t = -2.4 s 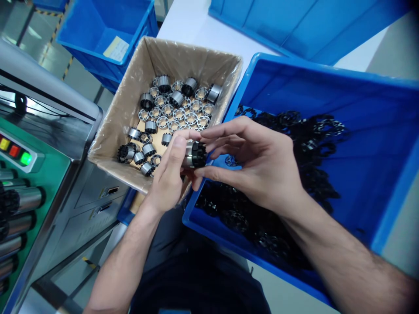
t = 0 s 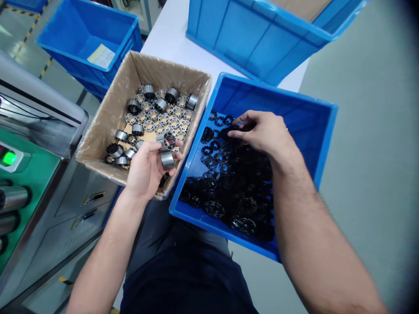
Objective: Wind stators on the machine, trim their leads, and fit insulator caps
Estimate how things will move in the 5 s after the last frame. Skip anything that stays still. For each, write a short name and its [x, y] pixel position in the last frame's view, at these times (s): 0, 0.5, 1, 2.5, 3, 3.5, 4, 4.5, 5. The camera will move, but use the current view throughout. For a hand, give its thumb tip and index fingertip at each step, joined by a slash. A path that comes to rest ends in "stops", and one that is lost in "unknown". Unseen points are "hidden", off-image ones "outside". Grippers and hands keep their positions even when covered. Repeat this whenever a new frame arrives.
steel stator core: [166, 140] [171, 143] [169, 154] [163, 153] [169, 149] [171, 154] [154, 149] [169, 141] hidden
steel stator core: [168, 160] [166, 163] [171, 168] [161, 173] [165, 169] [151, 163] [139, 157] [129, 152] [160, 146]
handful of black insulator caps: [241, 128] [240, 128] [202, 157] [207, 146] [197, 150] [198, 154] [201, 150] [201, 141] [191, 150]
left hand: [165, 141]/[175, 143] [179, 133]/[170, 148] [201, 166]/[180, 151] [148, 133]/[181, 140] [163, 135]/[177, 137] [161, 138]/[179, 137] [167, 145]/[164, 136] [160, 159]/[151, 141] [146, 120]/[169, 143]
right hand: [227, 135]/[231, 125] [224, 135]/[233, 126] [177, 169]/[187, 155] [185, 162]/[190, 142] [179, 170]/[202, 156] [173, 170]/[172, 145] [178, 160]/[175, 143] [182, 155]/[183, 138] [176, 171]/[174, 146]

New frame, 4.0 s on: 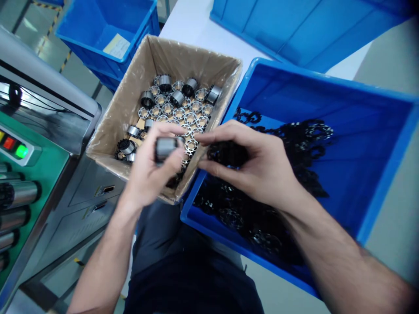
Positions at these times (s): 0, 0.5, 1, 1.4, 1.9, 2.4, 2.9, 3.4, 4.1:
steel stator core: [168, 148] [186, 140] hidden hidden hidden hidden hidden hidden hidden
steel stator core: [150, 156] [139, 150] [175, 144] [185, 153] [184, 153] [184, 154] [182, 149] [192, 148] [180, 148]
handful of black insulator caps: [227, 154] [226, 141] [215, 153] [212, 153] [212, 155] [214, 156] [223, 153] [226, 156] [251, 132]
left hand: [184, 145]/[179, 133] [173, 159]/[164, 138] [161, 113]/[185, 142] [181, 139]/[193, 135] [181, 138]/[194, 142] [183, 140]/[197, 136] [177, 118]/[187, 122] [184, 130]/[200, 138] [195, 149]/[191, 140]
right hand: [196, 164]/[194, 143] [201, 157]/[204, 136] [194, 178]/[193, 146] [190, 171]/[191, 147] [191, 169]/[185, 155] [191, 170]/[187, 152] [194, 174]/[196, 148] [192, 163]/[192, 137] [215, 137]/[212, 119]

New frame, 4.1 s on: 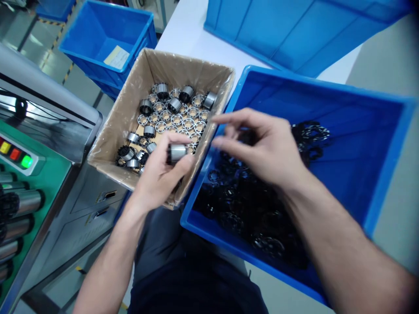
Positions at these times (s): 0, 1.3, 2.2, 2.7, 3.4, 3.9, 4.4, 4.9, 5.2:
steel stator core: hidden [160, 114] [191, 160] [193, 164] [196, 165] [190, 168] [182, 156] [191, 160] [195, 160]
steel stator core: hidden [167, 141] [188, 185] [189, 187] [193, 188] [187, 183] [180, 179] [186, 181] [188, 182]
handful of black insulator caps: [245, 138] [267, 127] [232, 160] [228, 166] [235, 165] [234, 155] [239, 152] [237, 160] [238, 165]
left hand: [191, 156]/[188, 147] [164, 116]/[171, 117] [182, 144]/[199, 140] [192, 152]/[206, 136] [194, 151]/[210, 134] [234, 179]/[205, 163] [186, 143]/[197, 133] [182, 141]/[199, 148] [186, 143]/[203, 148]
right hand: [211, 144]/[208, 126] [230, 134]/[243, 121] [204, 155]/[196, 156] [201, 160]/[196, 162] [206, 161]/[200, 164] [214, 167]/[217, 157] [199, 160]/[208, 149] [203, 155]/[197, 156] [204, 156]/[198, 163]

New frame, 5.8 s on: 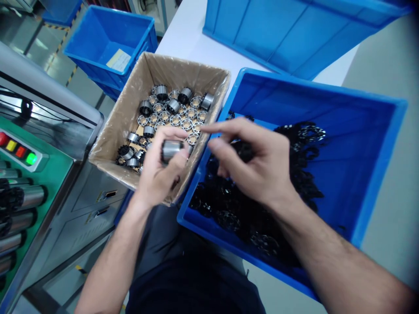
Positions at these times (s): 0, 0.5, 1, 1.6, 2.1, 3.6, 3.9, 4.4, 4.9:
steel stator core: [167, 157] [158, 144] [175, 156] [182, 159] [190, 159] [180, 159] [168, 157] hidden hidden
handful of black insulator caps: [241, 150] [218, 132] [196, 156] [197, 161] [205, 153] hidden hidden hidden hidden
left hand: [189, 148]/[185, 140] [172, 146]/[159, 123] [153, 136]/[183, 149] [177, 143]/[192, 149] [175, 142]/[194, 140] [193, 150]/[198, 148] [177, 154]/[170, 141] [192, 130]/[193, 131] [192, 120]/[181, 115]
right hand: [210, 139]/[204, 138] [204, 137]/[209, 125] [187, 177]/[186, 148] [184, 182]/[186, 152] [189, 176]/[197, 136] [194, 153]/[185, 154] [226, 131]/[232, 117] [206, 161]/[210, 147] [215, 168]/[210, 160]

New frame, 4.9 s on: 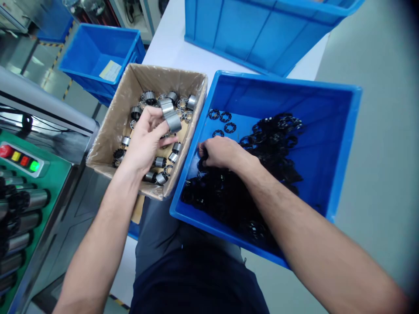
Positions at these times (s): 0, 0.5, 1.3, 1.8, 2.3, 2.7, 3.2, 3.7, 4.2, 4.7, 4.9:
steel stator core: [167, 107] [167, 143] [171, 150] [167, 153] [170, 155] [172, 158] [155, 153] [162, 151] [169, 148] stops
steel stator core: [173, 122] [165, 162] [168, 168] [167, 170] [168, 171] [166, 170] [162, 169] [164, 168] stops
handful of black insulator caps: [205, 155] [223, 130] [194, 144] [193, 148] [195, 154] [196, 158] [192, 147] [193, 155] stops
left hand: [174, 121]/[165, 118] [171, 136]/[167, 142] [161, 136]/[177, 136] [165, 142]/[178, 128] [155, 145]/[180, 128] [163, 149]/[187, 133] [157, 131]/[160, 150] unknown
right hand: [205, 164]/[201, 157] [222, 135]/[209, 132] [172, 147]/[175, 143] [176, 146]/[176, 147] [179, 149]/[175, 153] [181, 156]/[179, 157] [178, 151]/[177, 135] [168, 150]/[170, 143] [171, 164]/[168, 139] [170, 164]/[169, 142] [171, 166]/[169, 145]

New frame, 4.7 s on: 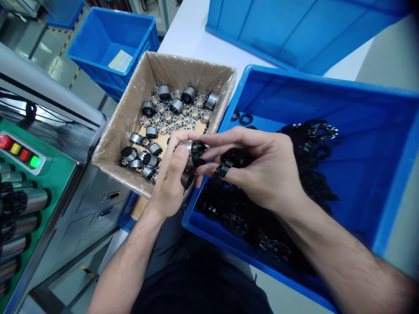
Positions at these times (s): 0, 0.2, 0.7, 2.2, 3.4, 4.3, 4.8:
steel stator core: [191, 153] [191, 155] [166, 152] hidden hidden hidden hidden
steel stator core: [187, 178] [189, 179] hidden [189, 158] [179, 162] [191, 154] [190, 156]
handful of black insulator caps: [232, 162] [233, 164] [244, 150] [227, 162] [294, 159] [226, 178] [228, 178]
left hand: [188, 140]/[199, 143] [190, 140]/[201, 146] [193, 155]/[181, 150] [190, 148]/[202, 137] [218, 151]/[200, 156] [176, 134]/[196, 148] [187, 140]/[198, 146]
right hand: [194, 173]/[198, 146] [195, 175]/[199, 151] [211, 139]/[206, 133] [198, 153]/[200, 152] [233, 143]/[240, 135] [188, 176]/[193, 145] [192, 174]/[186, 153]

